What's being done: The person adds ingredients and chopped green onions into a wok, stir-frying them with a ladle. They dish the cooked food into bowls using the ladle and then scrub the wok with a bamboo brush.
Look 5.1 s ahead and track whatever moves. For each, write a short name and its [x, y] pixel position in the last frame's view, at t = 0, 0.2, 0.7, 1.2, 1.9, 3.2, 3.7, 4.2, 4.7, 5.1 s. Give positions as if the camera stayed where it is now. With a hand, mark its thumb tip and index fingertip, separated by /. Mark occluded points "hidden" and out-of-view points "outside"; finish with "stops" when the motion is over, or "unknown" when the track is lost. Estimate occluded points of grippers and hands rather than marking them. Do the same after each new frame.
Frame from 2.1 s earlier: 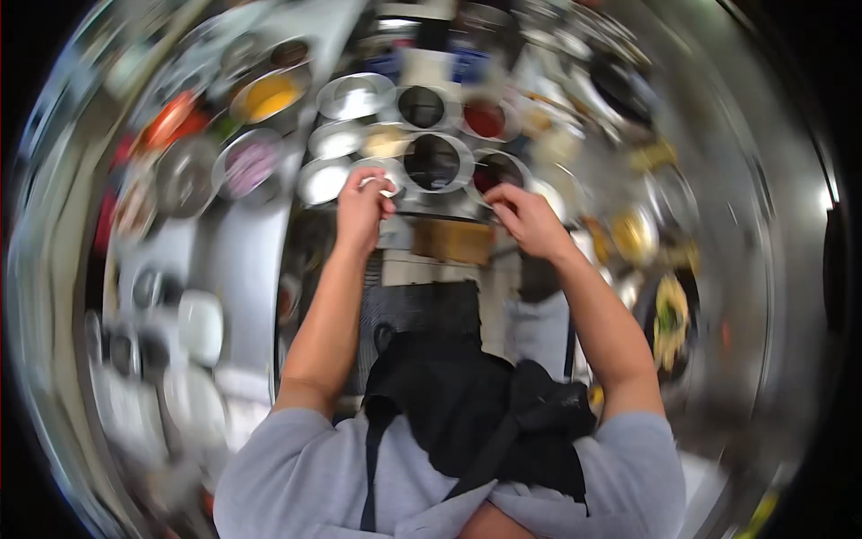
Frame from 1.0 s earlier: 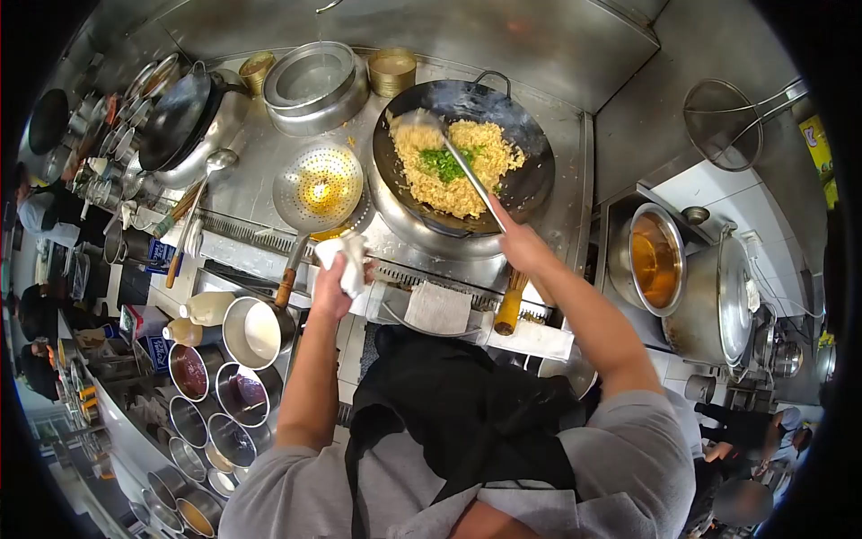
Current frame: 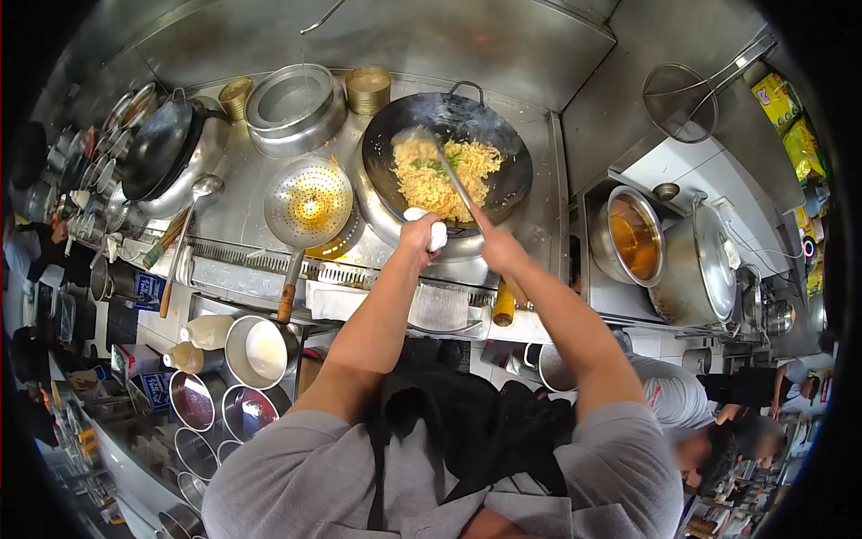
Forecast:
black wok with fried rice: [447, 162] [447, 163] [446, 183] [443, 184] [445, 166] stops
long steel ladle with wooden handle: [451, 175] [482, 205] [493, 256] [491, 239] [474, 217] [503, 240] [497, 178] [475, 169] [506, 147] [488, 148]
folded white cloth: [428, 229] [432, 232] [454, 263] [437, 265] [428, 228] [431, 225] [382, 298] [358, 303] [356, 305] [403, 271]
left hand: [438, 208]/[438, 217] [437, 212]/[437, 217] [445, 240]/[446, 238] [433, 247]/[435, 247] [440, 215]/[439, 218] [438, 214]/[439, 217] [384, 287]/[382, 283] [357, 290]/[351, 283] [358, 308]/[346, 293] [390, 261]/[389, 258]
right hand: [489, 243]/[476, 200] [558, 268]/[528, 233] [569, 342]/[546, 298] [547, 332]/[529, 287] [532, 297]/[508, 253] [558, 331]/[543, 284] [496, 225]/[507, 195] [496, 210]/[486, 190] [526, 213]/[520, 185] [504, 199]/[495, 177]

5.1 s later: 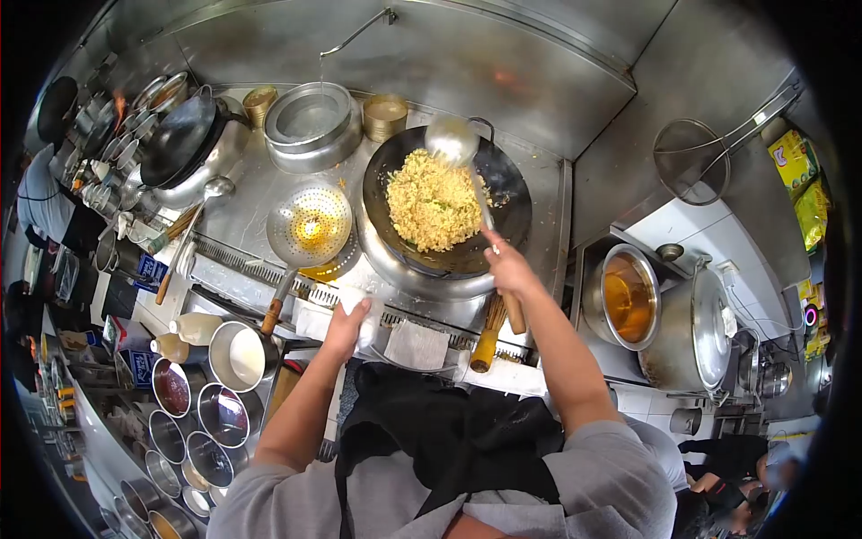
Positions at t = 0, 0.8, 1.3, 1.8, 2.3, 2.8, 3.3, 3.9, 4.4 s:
black wok with fried rice: [447, 199] [441, 218] [433, 226] [445, 198] stops
long steel ladle with wooden handle: [480, 195] [486, 242] [479, 252] [534, 198] [480, 198] [470, 245] [481, 224] [497, 273] [487, 225]
folded white cloth: [361, 314] [400, 308] [374, 326] [332, 307] [323, 328] [323, 328] [323, 328] [323, 328] [323, 320]
left hand: [367, 296]/[368, 292] [415, 281]/[416, 276] [403, 311]/[405, 295] [359, 306]/[354, 288] [356, 337]/[348, 303] [407, 479]/[429, 472] [275, 516]/[296, 523] [327, 326]/[308, 303] [340, 316]/[328, 293]
right hand: [488, 249]/[484, 225] [534, 316]/[513, 273] [519, 348]/[513, 307] [536, 325]/[533, 289] [495, 290]/[491, 260] [493, 304]/[487, 279] [510, 318]/[505, 284] [515, 344]/[510, 316] [494, 277]/[495, 256]

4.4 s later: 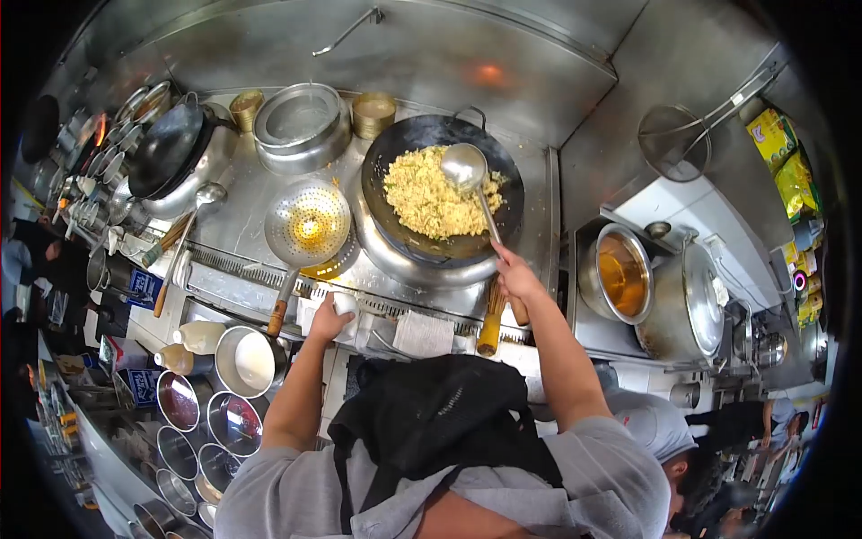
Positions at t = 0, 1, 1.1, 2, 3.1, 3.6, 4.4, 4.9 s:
long steel ladle with wooden handle: [486, 212] [504, 182] [471, 184] [482, 259] [480, 194] [495, 184] [462, 191] [490, 204]
folded white cloth: [342, 310] [404, 261] [418, 257] [439, 279] [354, 337] [473, 308] [487, 316] [361, 288]
left hand: [346, 311]/[332, 289] [396, 237]/[411, 245] [415, 227]/[424, 240] [428, 259]/[430, 260] [339, 327]/[335, 319] [490, 340]/[474, 266] [495, 332]/[467, 302] [366, 265]/[383, 275]
right hand: [496, 260]/[495, 241] [514, 238]/[519, 203] [483, 240]/[486, 204] [541, 340]/[521, 298] [508, 265]/[505, 230] [516, 272]/[507, 245] [483, 257]/[476, 232] [519, 257]/[513, 229]

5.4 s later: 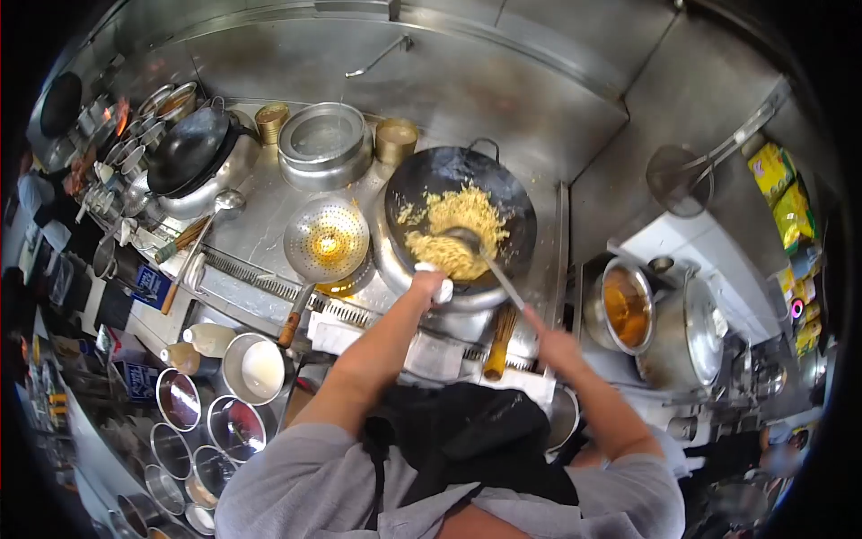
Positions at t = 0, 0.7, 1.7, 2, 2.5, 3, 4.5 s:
black wok with fried rice: [461, 220] [451, 250] [464, 219] stops
long steel ladle with wooden handle: [494, 269] [489, 260] [491, 233] [484, 253] [484, 254] [515, 227] [500, 216]
folded white cloth: [435, 283] [411, 336] [314, 355] [320, 351] [331, 347] [349, 347] [387, 326]
left hand: [447, 268]/[445, 273] [426, 325]/[427, 317] [318, 341]/[317, 337] [325, 338]/[323, 332] [341, 340]/[335, 329] [362, 346]/[355, 331] [402, 324]/[392, 311]
right hand: [548, 342]/[530, 303] [529, 348]/[515, 308] [513, 292]/[514, 257] [504, 312]/[496, 292] [515, 310]/[505, 290] [525, 285]/[521, 265] [525, 292]/[518, 266]

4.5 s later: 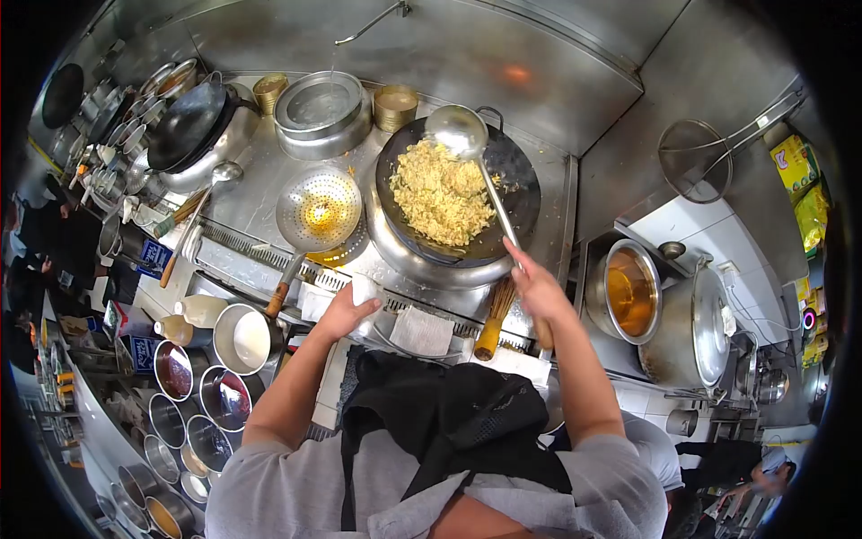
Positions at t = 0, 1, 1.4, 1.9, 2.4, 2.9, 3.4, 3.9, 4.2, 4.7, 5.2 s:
black wok with fried rice: [458, 190] [448, 207] [454, 198] [455, 187] stops
long steel ladle with wooden handle: [490, 186] [493, 225] [481, 266] [504, 261] [478, 206] [473, 199] [494, 193] [520, 158] [497, 180] [464, 180] [487, 208]
folded white cloth: [366, 299] [409, 281] [417, 265] [416, 260] [323, 306] [315, 294] [334, 313] [337, 362] [329, 343] [316, 297] [353, 289]
left hand: [381, 298]/[374, 284] [422, 272]/[425, 270] [428, 259]/[429, 259] [423, 242]/[427, 243] [333, 296]/[335, 294] [322, 285]/[320, 279] [344, 305]/[341, 299] [350, 354]/[342, 339] [340, 341]/[333, 324] [330, 298]/[326, 280] [365, 293]/[364, 271]
right hand: [514, 269]/[509, 240] [535, 310]/[521, 265] [527, 356]/[515, 311] [542, 348]/[531, 308] [485, 262]/[495, 231] [490, 253]/[484, 234] [512, 248]/[504, 228] [531, 223]/[525, 198] [531, 232]/[517, 212] [490, 242]/[482, 220] [492, 256]/[488, 235]

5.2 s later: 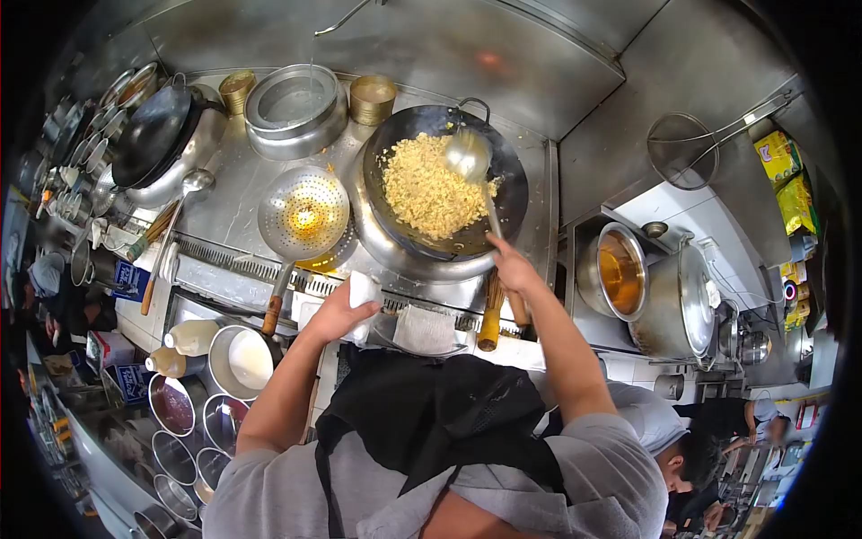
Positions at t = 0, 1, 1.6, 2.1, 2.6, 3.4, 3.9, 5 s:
black wok with fried rice: [446, 181] [432, 250] [449, 192] [446, 183] [446, 183] [450, 198] [442, 182] [442, 182]
long steel ladle with wooden handle: [488, 203] [509, 249] [508, 240] [531, 214] [466, 229] [496, 247] [523, 225] [443, 94]
folded white cloth: [362, 300] [387, 340] [421, 255] [339, 330] [429, 253] [417, 282] [402, 298] [263, 318]
left hand: [377, 303]/[370, 279] [399, 315]/[403, 313] [431, 240]/[432, 244] [341, 313]/[347, 312] [434, 228]/[438, 239] [428, 275]/[428, 271] [399, 272]/[411, 282] [263, 304]/[269, 300]
right hand: [496, 252]/[490, 230] [570, 339]/[552, 295] [550, 332]/[542, 293] [557, 303]/[552, 265] [506, 313]/[496, 271] [541, 327]/[526, 290] [544, 311]/[545, 275] [425, 119]/[432, 110]

